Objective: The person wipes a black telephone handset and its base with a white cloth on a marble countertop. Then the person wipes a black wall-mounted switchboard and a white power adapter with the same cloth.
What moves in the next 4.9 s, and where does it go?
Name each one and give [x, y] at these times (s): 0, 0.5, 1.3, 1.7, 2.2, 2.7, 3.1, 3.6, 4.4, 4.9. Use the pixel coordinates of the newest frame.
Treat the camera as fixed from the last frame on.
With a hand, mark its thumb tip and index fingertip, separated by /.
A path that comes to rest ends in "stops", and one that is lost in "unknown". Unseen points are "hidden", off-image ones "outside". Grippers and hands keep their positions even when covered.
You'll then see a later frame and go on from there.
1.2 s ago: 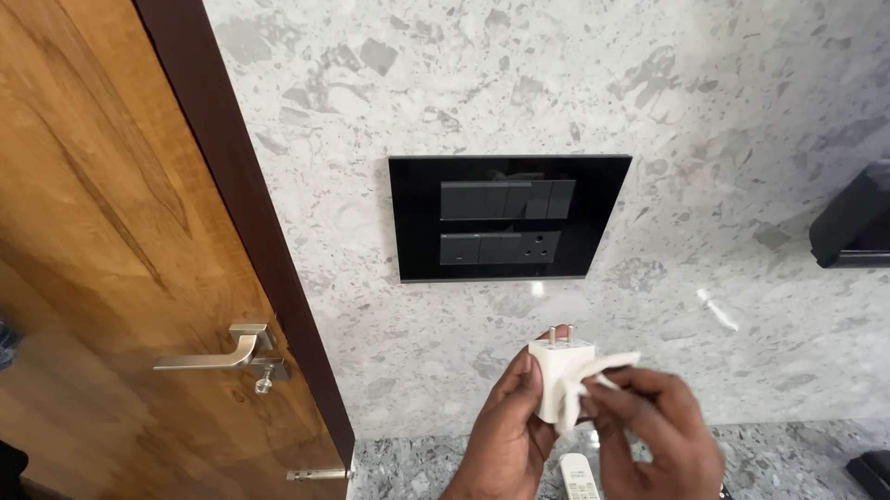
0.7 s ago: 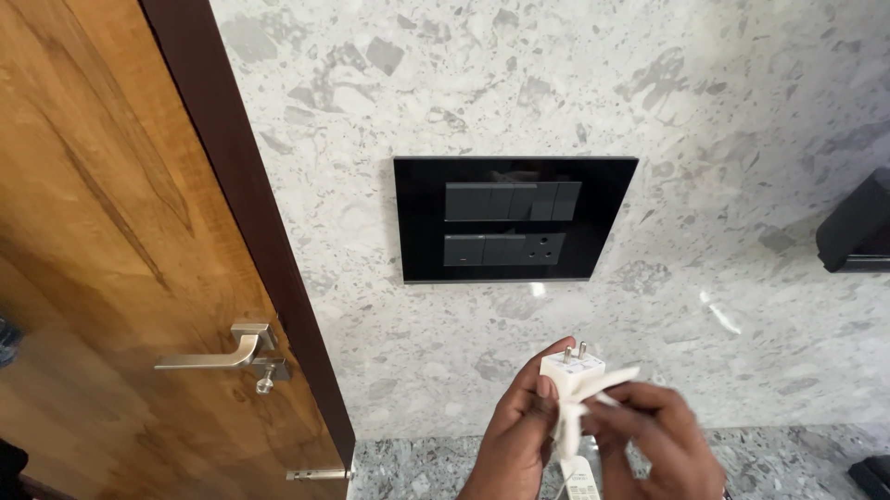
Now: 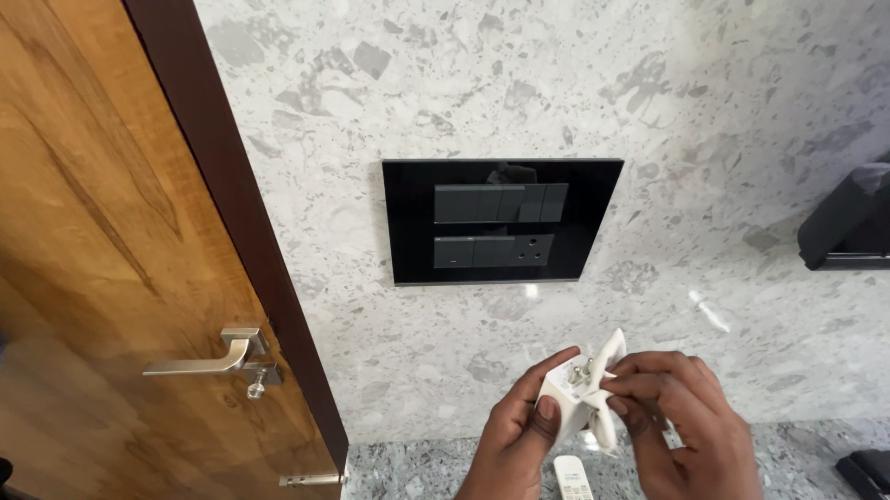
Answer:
white power adapter: [566, 397] [561, 403] [563, 404] [561, 402] [550, 409] [567, 411] [555, 401] [569, 411] [545, 405] [554, 414]
white cloth: [601, 390] [593, 396] [601, 411] [601, 415] [598, 420] [591, 402] [573, 432] [617, 381] [577, 421] [586, 404]
left hand: [551, 389]/[575, 357] [564, 410]/[572, 357] [582, 418]/[577, 382] [572, 416]/[572, 377] [595, 441]/[535, 372] [593, 444]/[576, 375] [574, 436]/[564, 370] [571, 415]/[578, 367] [568, 423]/[565, 389] [570, 422]/[548, 358]
right hand: [616, 405]/[615, 395] [608, 411]/[603, 401] [621, 420]/[614, 407] [621, 424]/[617, 414] [611, 429]/[606, 418] [610, 416]/[602, 405] [597, 440]/[597, 433] [635, 395]/[629, 390] [602, 428]/[602, 419] [605, 416]/[598, 409]

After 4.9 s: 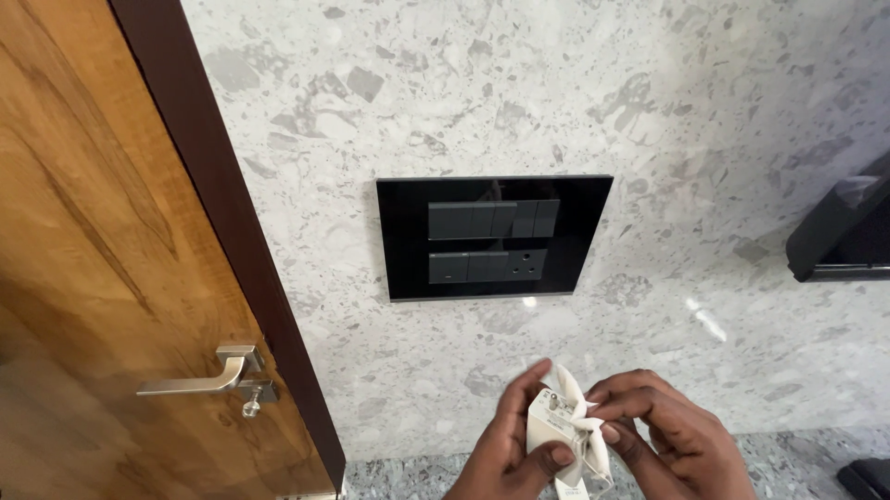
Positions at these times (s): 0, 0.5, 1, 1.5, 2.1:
white power adapter: [552, 429] [549, 426] [545, 416] [531, 433] [530, 433]
white cloth: [584, 419] [573, 414] [559, 430] [543, 436] [550, 432]
left hand: [567, 437]/[546, 373] [585, 456]/[551, 385] [570, 457]/[554, 382] [566, 450]/[556, 383] [555, 450]/[552, 384]
right hand: [602, 431]/[596, 424] [589, 420]/[584, 417] [589, 436]/[591, 430] [570, 445]/[571, 434] [581, 447]/[582, 439]

